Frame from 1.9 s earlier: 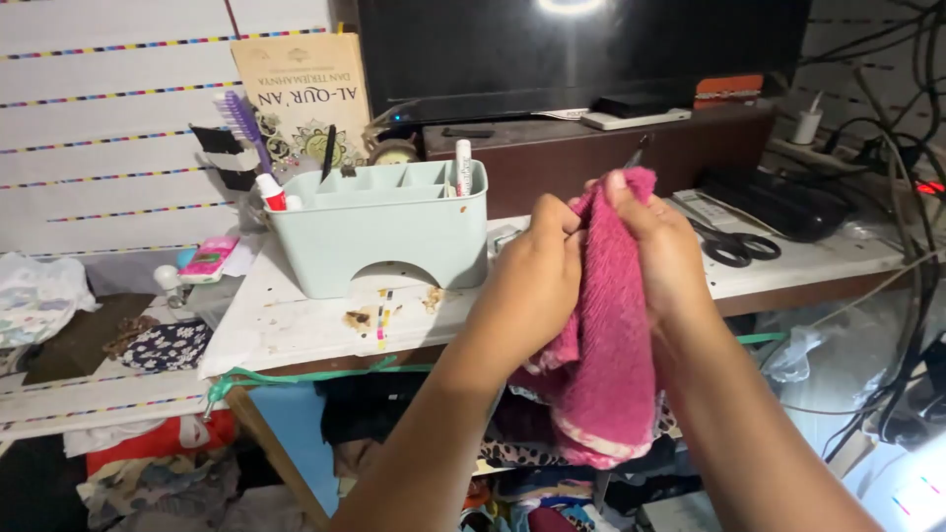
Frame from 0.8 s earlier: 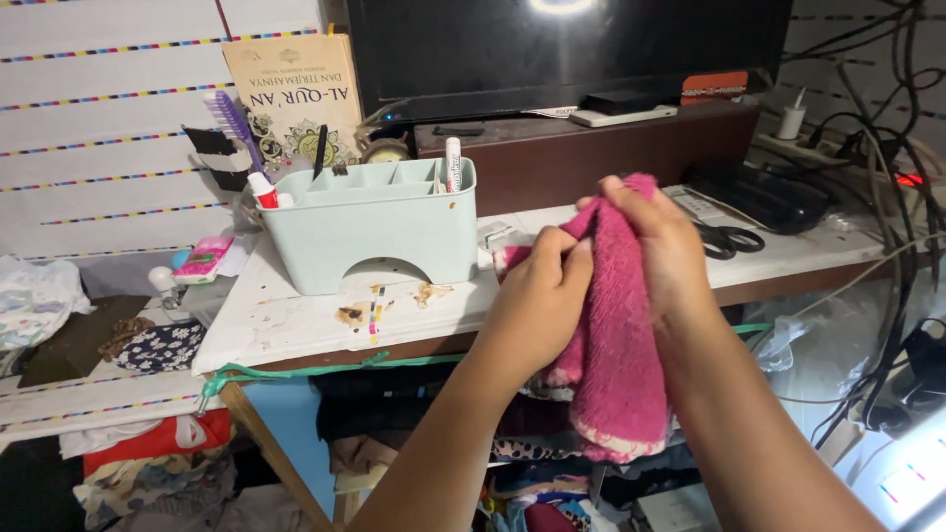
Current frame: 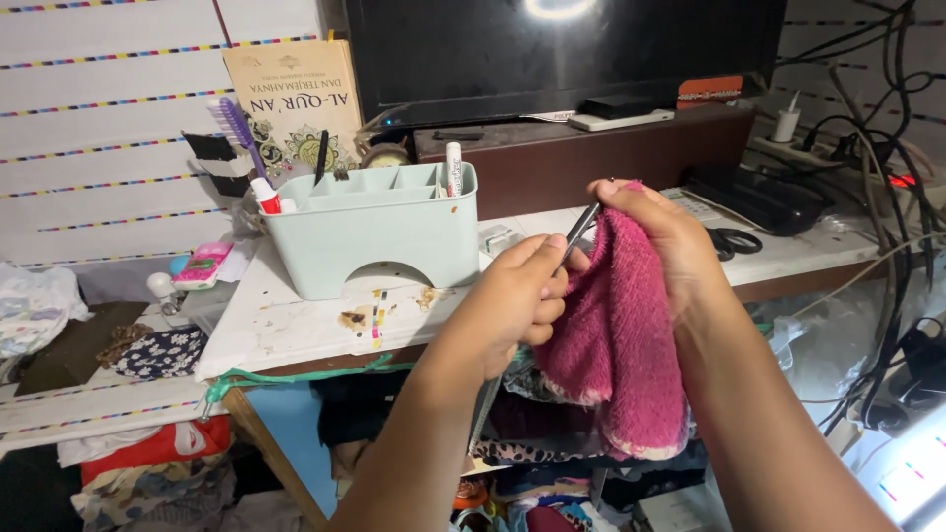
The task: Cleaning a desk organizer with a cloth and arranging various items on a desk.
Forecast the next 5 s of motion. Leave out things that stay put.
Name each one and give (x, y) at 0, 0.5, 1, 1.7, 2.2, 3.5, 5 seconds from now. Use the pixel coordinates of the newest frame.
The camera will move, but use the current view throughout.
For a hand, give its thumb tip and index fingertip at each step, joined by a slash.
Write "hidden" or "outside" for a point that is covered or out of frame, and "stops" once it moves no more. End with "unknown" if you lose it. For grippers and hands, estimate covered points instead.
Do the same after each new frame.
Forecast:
pink cloth: (618, 325) (616, 326) (615, 328) (623, 335) (631, 324) (591, 318) (575, 266)
black pen: (581, 228) (580, 225) (574, 226) (572, 219) (587, 227) (523, 256) (523, 256)
white marker with red label: (454, 168) (454, 168) (454, 168) (454, 168) (454, 168) hidden (546, 157)
left hand: (559, 235)/(587, 259) (555, 236)/(581, 262) (548, 236)/(574, 265) (540, 237)/(572, 265) (557, 246)/(573, 277) (482, 157)/(474, 113) (526, 187)/(501, 185)
right hand: (600, 191)/(598, 180) (600, 193)/(598, 191) (590, 196)/(588, 192) (592, 202)/(585, 204) (615, 194)/(614, 191) (557, 190)/(549, 196) (582, 151)/(583, 134)

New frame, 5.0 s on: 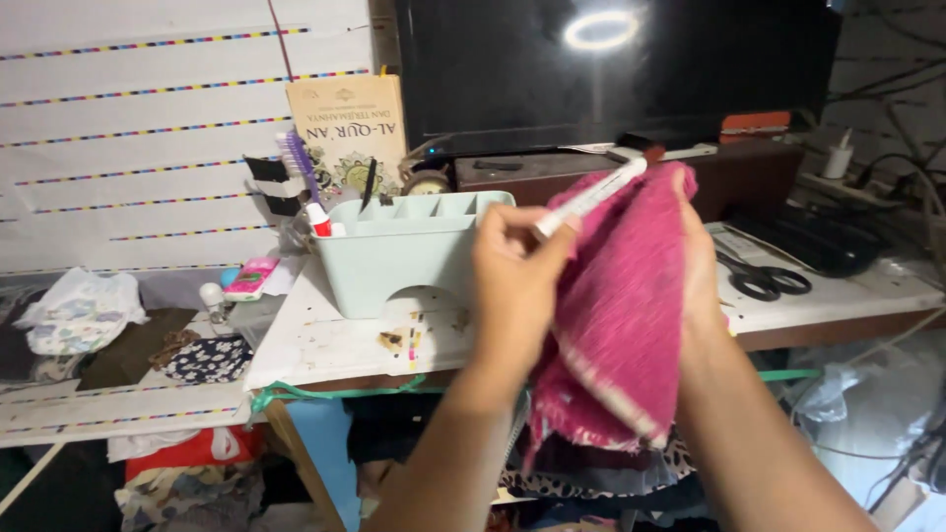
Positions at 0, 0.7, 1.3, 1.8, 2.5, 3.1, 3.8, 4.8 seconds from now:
pink cloth: (621, 303) (670, 344) (642, 362) (659, 342) (632, 410) (673, 377) (668, 328) (668, 328)
white marker with red label: (594, 197) (713, 172) (698, 175) (704, 172) (575, 244) (568, 242) (673, 166) (693, 186)
reddish-brown marker cap: hidden (731, 144) (722, 142) (718, 143) hidden hidden (605, 219) (634, 211)
left hand: (574, 225)/(549, 222) (637, 256)/(652, 280) (616, 263)/(639, 281) (641, 256)/(610, 309) (564, 181)/(580, 219) (535, 195)/(527, 206) (627, 211)/(607, 211) (647, 214)/(621, 216)
right hand: (631, 193)/(631, 175) (738, 163)/(674, 181) (729, 181)/(638, 217) (720, 174)/(664, 182) (554, 281)/(571, 276) (585, 277)/(593, 281) (641, 195)/(624, 158) (703, 149)/(679, 173)

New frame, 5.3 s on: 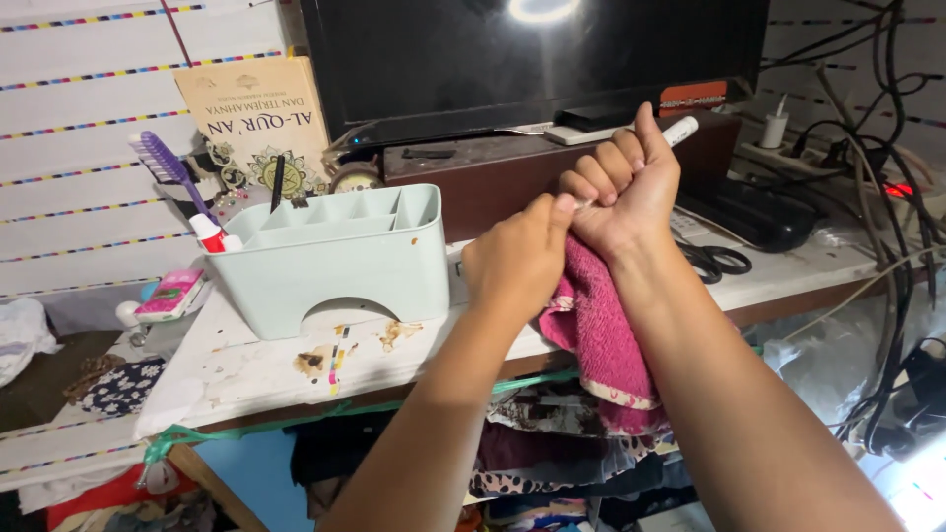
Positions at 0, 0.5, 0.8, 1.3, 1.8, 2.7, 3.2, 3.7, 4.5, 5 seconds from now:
white marker with red label: (643, 155) (604, 143) (571, 160) (572, 162) (595, 156) (596, 160) (584, 161) (586, 156) (583, 162) (575, 163)
reddish-brown marker cap: (529, 197) (494, 193) (506, 206) (506, 209) (506, 203) hidden hidden hidden hidden hidden
left hand: (570, 198)/(552, 229) (440, 151)/(498, 201) (457, 154)/(511, 207) (460, 158)/(509, 209) (458, 156)/(511, 207) (464, 173)/(513, 232) (483, 177)/(508, 196) (518, 187)/(527, 210) (503, 194)/(523, 237) (528, 205)/(517, 215)
right hand: (647, 102)/(643, 170) (622, 102)/(569, 117) (524, 153)/(519, 139) (528, 151)/(524, 147) (558, 135)/(549, 134) (555, 144)/(560, 167) (529, 157)/(541, 181) (534, 154)/(544, 173) (529, 163)/(543, 183) (599, 123)/(558, 165)

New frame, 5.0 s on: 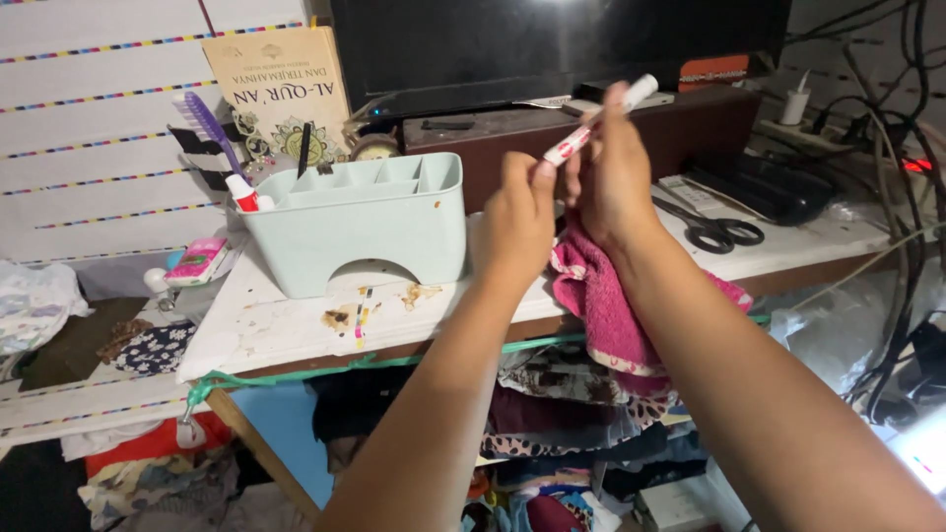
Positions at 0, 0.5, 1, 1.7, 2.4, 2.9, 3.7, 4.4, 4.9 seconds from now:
pink cloth: (609, 307) (622, 299) (693, 311) (600, 320) (348, 374) (336, 359) (341, 353) (311, 366) (580, 367)
white marker with red label: (594, 126) (585, 149) (608, 219) (585, 219) (561, 219) stops
purple toothbrush and red toothpaste tubes: (241, 180) (241, 180) (241, 180) (241, 180) (243, 190) (249, 175) (255, 159) (188, 168) (474, 192)
left hand: (546, 166)/(535, 178) (544, 173)/(530, 180) (583, 237)/(563, 235) (521, 198)/(491, 241) (237, 194)/(220, 177) (273, 201)/(255, 179) (264, 167)/(265, 176) (70, 108)/(104, 132) (465, 112)/(460, 143)
right hand: (620, 85)/(577, 128) (625, 196)/(639, 172) (693, 197)/(708, 186) (576, 168)/(585, 163) (282, 254)/(281, 212) (286, 247)/(289, 212) (286, 250)/(290, 209) (245, 224)/(278, 163) (517, 200)/(491, 197)

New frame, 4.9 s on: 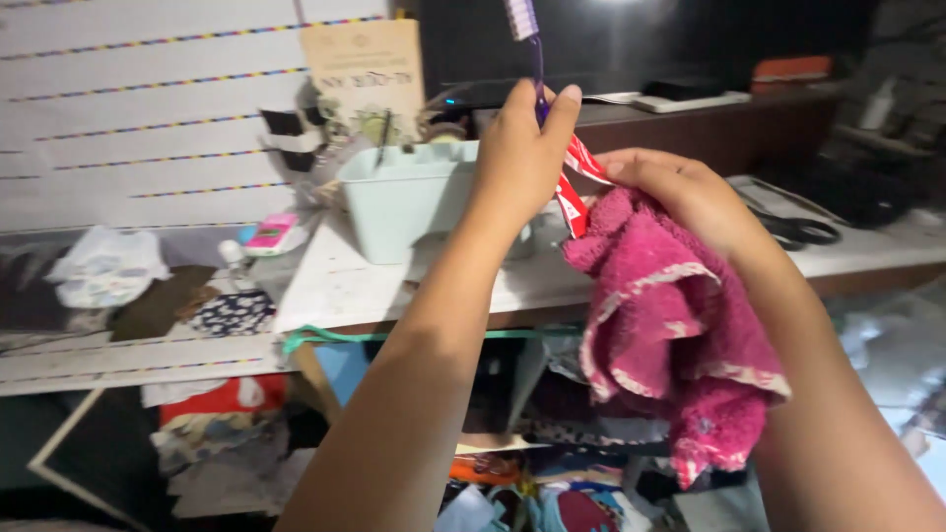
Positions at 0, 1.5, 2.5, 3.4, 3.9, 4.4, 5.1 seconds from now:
pink cloth: (673, 318) (753, 367) (470, 315) (468, 319) (637, 316) (706, 348) (700, 323)
purple toothbrush and red toothpaste tubes: (566, 166) (647, 244) (649, 232) stops
thin black cosmetic pencil: (383, 139) (383, 139) (383, 139) (390, 99) (544, 163) (685, 222) (644, 216)
left hand: (572, 89)/(558, 119) (643, 164)/(634, 171) (372, 163)/(358, 133) (372, 125)/(398, 116) (607, 182)/(657, 158) (654, 223)/(698, 212) (506, 111)/(507, 95)
right hand: (612, 172)/(583, 171) (693, 231)/(706, 200) (403, 201)/(399, 176) (402, 197)/(393, 170) (622, 166)/(643, 143) (691, 232)/(704, 232) (669, 179)/(697, 194)

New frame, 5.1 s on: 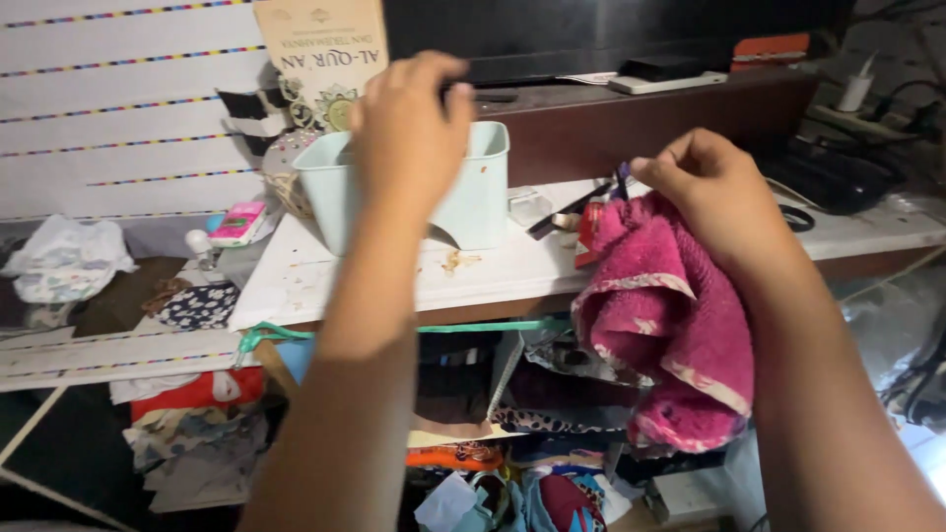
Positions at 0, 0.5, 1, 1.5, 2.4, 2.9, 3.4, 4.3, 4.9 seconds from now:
pink cloth: (665, 318) (506, 308) (523, 339) (528, 345) (544, 373) (536, 377) (527, 353) (423, 252) (390, 229)
pale green desk organizer: (406, 189) (410, 186) (393, 170) (389, 177) (384, 191) (384, 192) (384, 185) (366, 191) (315, 180)
left hand: (458, 89)/(461, 71) (415, 151)/(415, 151) (406, 172)/(384, 141) (332, 204)/(284, 159) (354, 269)/(282, 267) (347, 259)/(275, 271) (345, 237)/(287, 238) (330, 130)/(293, 143) (229, 133)/(229, 168)
right hand: (635, 165)/(663, 181) (449, 175)/(457, 128) (464, 211)/(478, 201) (465, 224)/(482, 215) (472, 255)/(482, 246) (465, 252)/(487, 251) (452, 223)/(484, 218) (426, 103)/(439, 84) (387, 77)/(385, 60)

